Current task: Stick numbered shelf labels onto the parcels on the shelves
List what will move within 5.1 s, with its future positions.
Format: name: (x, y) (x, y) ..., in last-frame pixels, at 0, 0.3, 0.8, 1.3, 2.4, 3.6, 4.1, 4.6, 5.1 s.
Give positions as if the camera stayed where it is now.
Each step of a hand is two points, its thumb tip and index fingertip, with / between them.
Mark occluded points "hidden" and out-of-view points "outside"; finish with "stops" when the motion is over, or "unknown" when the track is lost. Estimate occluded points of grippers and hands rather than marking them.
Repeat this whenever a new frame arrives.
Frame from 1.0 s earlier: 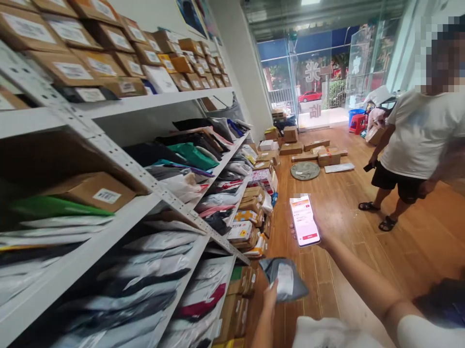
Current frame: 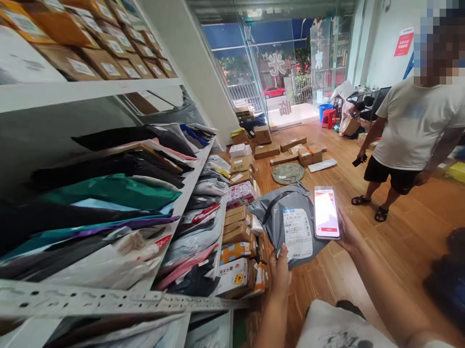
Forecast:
smartphone: (326, 213) (325, 203) (318, 179) (322, 213) (330, 215) (341, 214) (341, 214) (356, 210) (357, 215)
gray plastic mailer parcel: (288, 225) (288, 214) (278, 216) (280, 223) (285, 227) hidden (284, 226) (287, 224) (289, 223)
left hand: (283, 244)/(283, 240) (280, 229)/(282, 230) (276, 244)/(268, 241) (275, 244)/(274, 242) (281, 251)/(277, 246) unknown
right hand: (334, 205)/(318, 205) (331, 193)/(316, 194) (327, 175)/(312, 176) (330, 221)/(315, 205) (336, 230)/(323, 204) (358, 222)/(332, 199) (356, 216)/(332, 199) (374, 206)/(347, 199) (364, 204)/(343, 205)

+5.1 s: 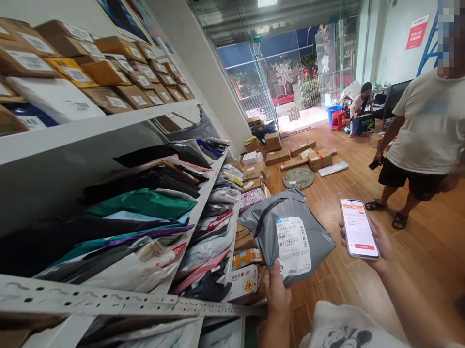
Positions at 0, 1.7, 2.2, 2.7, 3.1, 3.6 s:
smartphone: (359, 228) (346, 182) (347, 209) (349, 247) (343, 231) (336, 235)
right hand: (366, 217)/(344, 217) (336, 174)/(334, 177) unknown

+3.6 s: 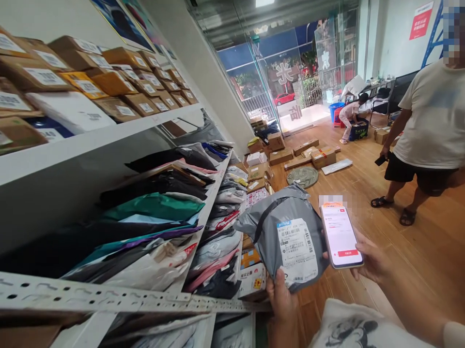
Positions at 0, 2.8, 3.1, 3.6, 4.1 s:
smartphone: (341, 233) (333, 242) stops
gray plastic mailer parcel: (286, 239) (280, 238) (282, 236) (278, 237) (277, 238)
right hand: (351, 248)/(333, 220) (334, 269)/(337, 223) stops

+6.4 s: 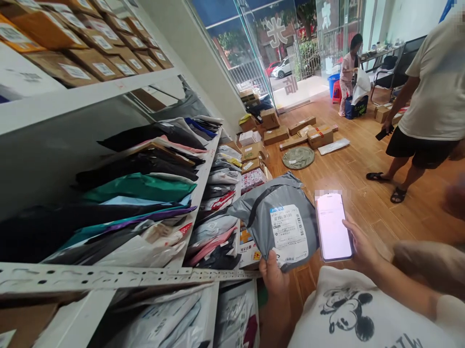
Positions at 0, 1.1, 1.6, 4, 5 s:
smartphone: (333, 226) (352, 231) (398, 192) (420, 150) (416, 153)
gray plastic mailer parcel: (278, 222) (318, 194) (348, 167) (405, 127) (405, 127)
left hand: (270, 249)/(270, 242) (306, 204)/(308, 207) (352, 162)/(350, 168) (417, 142)/(410, 152) (410, 151)/(395, 153)
right hand: (340, 220)/(332, 212) (362, 218)/(351, 217) (409, 181)/(396, 183) (424, 140)/(416, 147) (423, 141)/(414, 144)

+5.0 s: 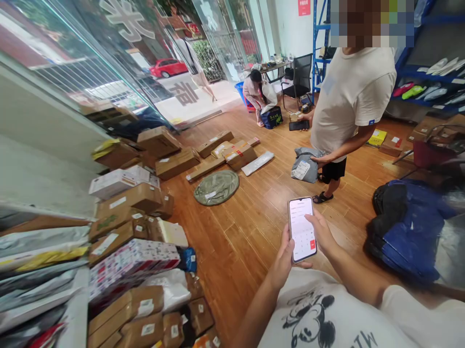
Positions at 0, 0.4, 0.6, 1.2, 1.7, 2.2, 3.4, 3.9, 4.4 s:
smartphone: (303, 228) (295, 235) (286, 237) (257, 246) (249, 250) (252, 248) (253, 246) (250, 245) (249, 243)
left hand: (292, 238)/(288, 220) (283, 247)/(281, 225) (272, 246)/(273, 226) (242, 255)/(252, 229) (235, 263)/(245, 231) (235, 261)/(246, 229) (241, 259)/(247, 231) (235, 257)/(246, 230) (233, 260)/(244, 225)
right hand: (303, 216)/(300, 213) (296, 220)/(293, 217) (288, 225)/(285, 219) (260, 253)/(256, 244) (252, 256)/(249, 245) (247, 267)/(255, 240) (239, 256)/(252, 239) (243, 256)/(252, 234) (251, 258)/(252, 235)

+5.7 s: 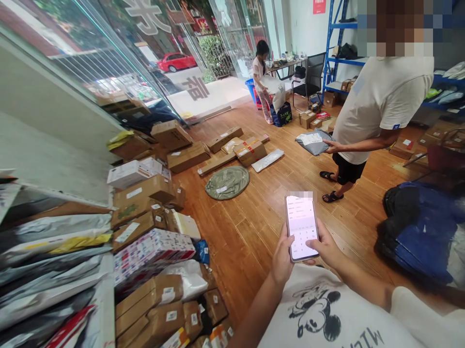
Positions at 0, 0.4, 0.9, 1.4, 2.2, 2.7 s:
left hand: (296, 234)/(291, 213) (294, 237)/(294, 213) (291, 242)/(293, 217) stops

